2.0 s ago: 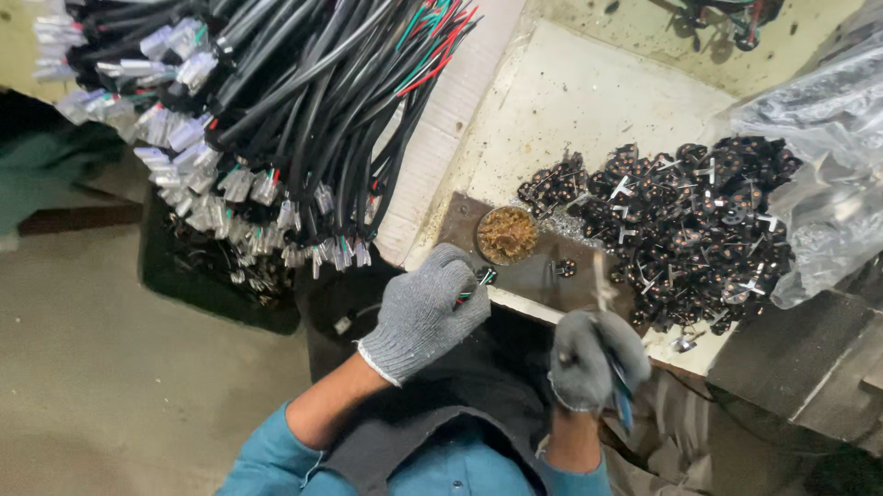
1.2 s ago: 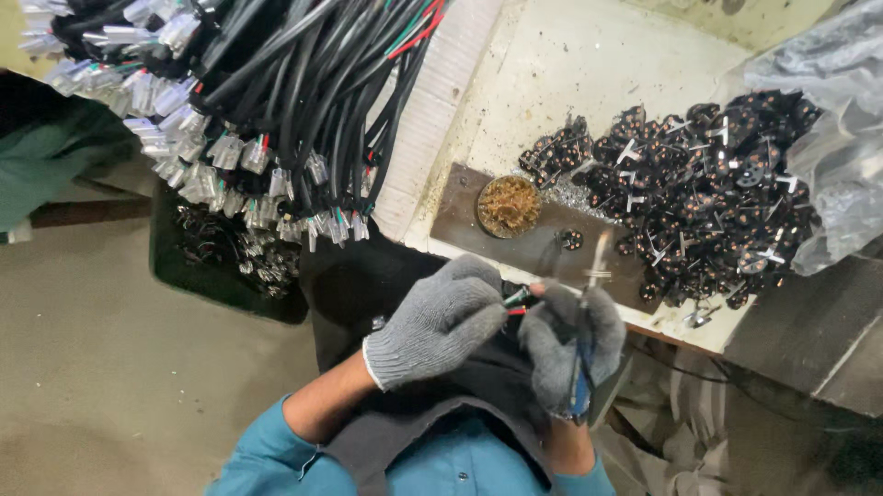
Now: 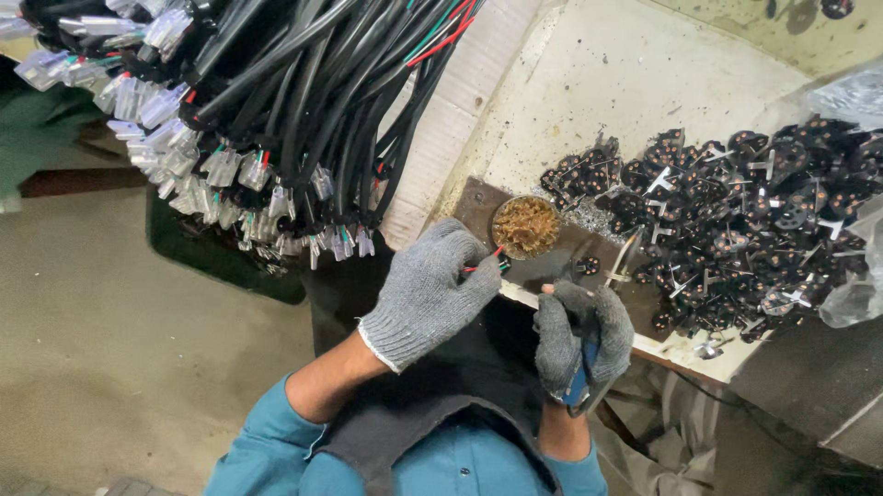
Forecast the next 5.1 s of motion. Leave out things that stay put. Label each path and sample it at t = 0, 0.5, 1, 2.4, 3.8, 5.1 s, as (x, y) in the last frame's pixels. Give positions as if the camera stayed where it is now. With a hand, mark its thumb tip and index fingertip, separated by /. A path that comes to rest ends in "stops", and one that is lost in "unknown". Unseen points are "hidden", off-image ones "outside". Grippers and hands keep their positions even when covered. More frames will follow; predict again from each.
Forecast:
blue-handled soldering iron: (590, 335) (544, 330) (534, 332) (530, 331) (539, 326) (573, 360)
black cable with coloured wires and round contact disc: (472, 271) (482, 292) (485, 279) (481, 275) (490, 274) (492, 287)
left hand: (495, 269)/(479, 265) (497, 296)/(486, 290) (497, 280)/(491, 271) (505, 274)/(482, 272) (495, 281)/(492, 270) (512, 295)/(487, 289)
right hand: (548, 303)/(600, 291) (500, 310)/(545, 286) (510, 289)/(524, 284) (514, 287)/(526, 283) (516, 282)/(529, 283) (555, 351)/(562, 321)

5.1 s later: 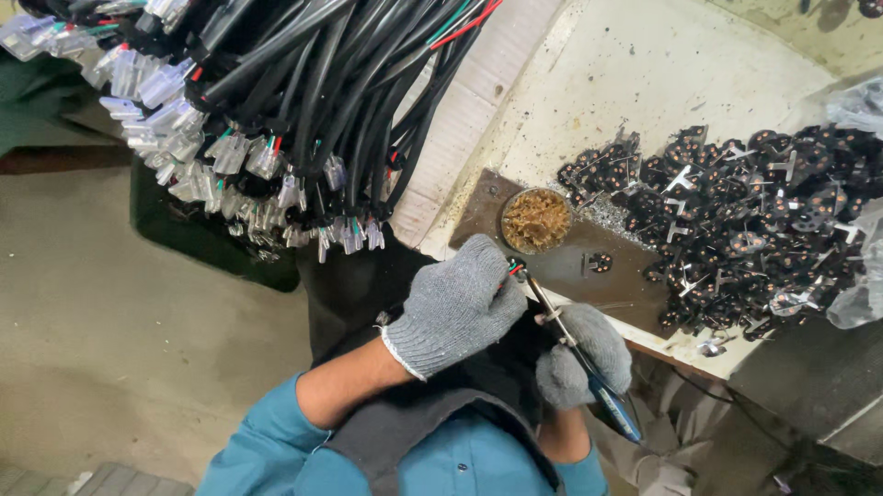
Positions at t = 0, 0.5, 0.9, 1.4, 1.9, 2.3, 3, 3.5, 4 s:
blue-handled soldering iron: (579, 355) (565, 357) (569, 357) (579, 357) (564, 359) (579, 350) (663, 367) (605, 329) (631, 265)
small black contact disc: (600, 262) (600, 262) (600, 262) (600, 262) (600, 262) (600, 262) (600, 262) (603, 257) (542, 260)
right hand: (562, 347)/(568, 316) (546, 338)/(552, 321) (557, 337)/(558, 314) (557, 339)/(559, 319) (540, 342)/(545, 323) (547, 332)/(546, 314) (652, 331)/(638, 312) (602, 283)/(620, 269) (630, 244)/(638, 220)

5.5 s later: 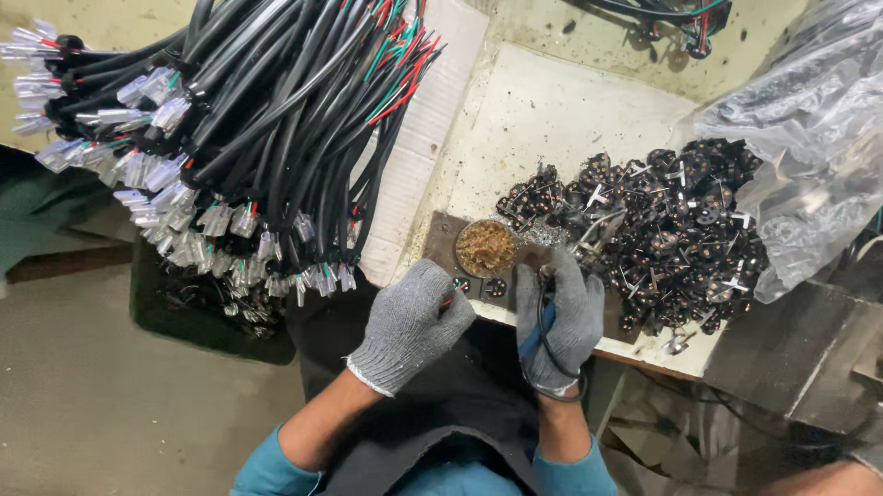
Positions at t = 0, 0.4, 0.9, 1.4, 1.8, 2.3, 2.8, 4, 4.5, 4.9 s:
blue-handled soldering iron: (552, 306) (557, 332) (552, 338) (506, 348) (543, 320) (540, 313) (596, 363) (630, 346) (634, 355) (562, 340)
black cable with coloured wires and round contact disc: (446, 300) (450, 301) (451, 303) (446, 302) (423, 407) outside hidden hidden hidden hidden
black cable with red and green wires: hidden hidden hidden hidden hidden hidden (301, 87) (463, 349) (488, 337) (492, 344)
left hand: (466, 300)/(445, 302) (465, 302)/(449, 301) (465, 299)/(448, 300) (464, 289)/(446, 289) (395, 417)/(417, 394) outside (331, 143)/(299, 135) (452, 349)/(457, 344) (491, 342)/(489, 339) (484, 344)/(490, 349)
right hand: (528, 276)/(558, 259) (535, 295)/(560, 280) (529, 302)/(548, 287) (521, 309)/(531, 279) (525, 290)/(537, 275) (528, 284)/(541, 271) (562, 328)/(573, 320) (522, 336)/(524, 314) (589, 329)/(606, 320) (504, 345)/(553, 299)

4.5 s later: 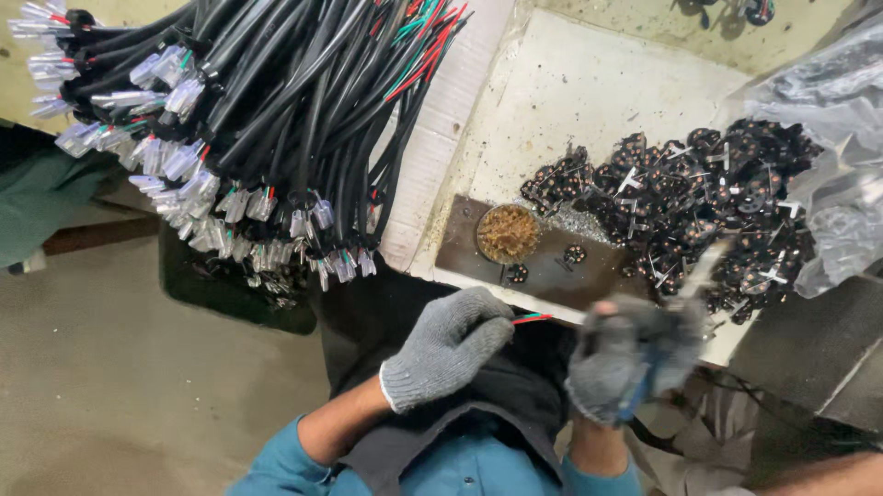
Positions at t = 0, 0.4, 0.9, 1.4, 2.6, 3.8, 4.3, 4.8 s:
blue-handled soldering iron: (660, 344) (585, 328) (595, 340) (581, 341) (581, 329) (584, 358) (562, 366) (586, 360)
black cable with red and green wires: (508, 324) (511, 330) (504, 316) (491, 341) (476, 292) (482, 302) stops
left hand: (511, 330)/(509, 325) (504, 330)/(509, 335) (498, 326)/(498, 319) (487, 333)/(492, 338) (477, 288)/(471, 287) (500, 302)/(488, 298) (505, 303)/(490, 296) (507, 308)/(491, 299)
right hand: (614, 317)/(631, 306) (524, 330)/(578, 286) (539, 321)/(600, 296) (529, 329)/(583, 300) (546, 302)/(577, 295) (564, 349)/(571, 321) (540, 349)/(549, 335) (566, 346)/(570, 322)

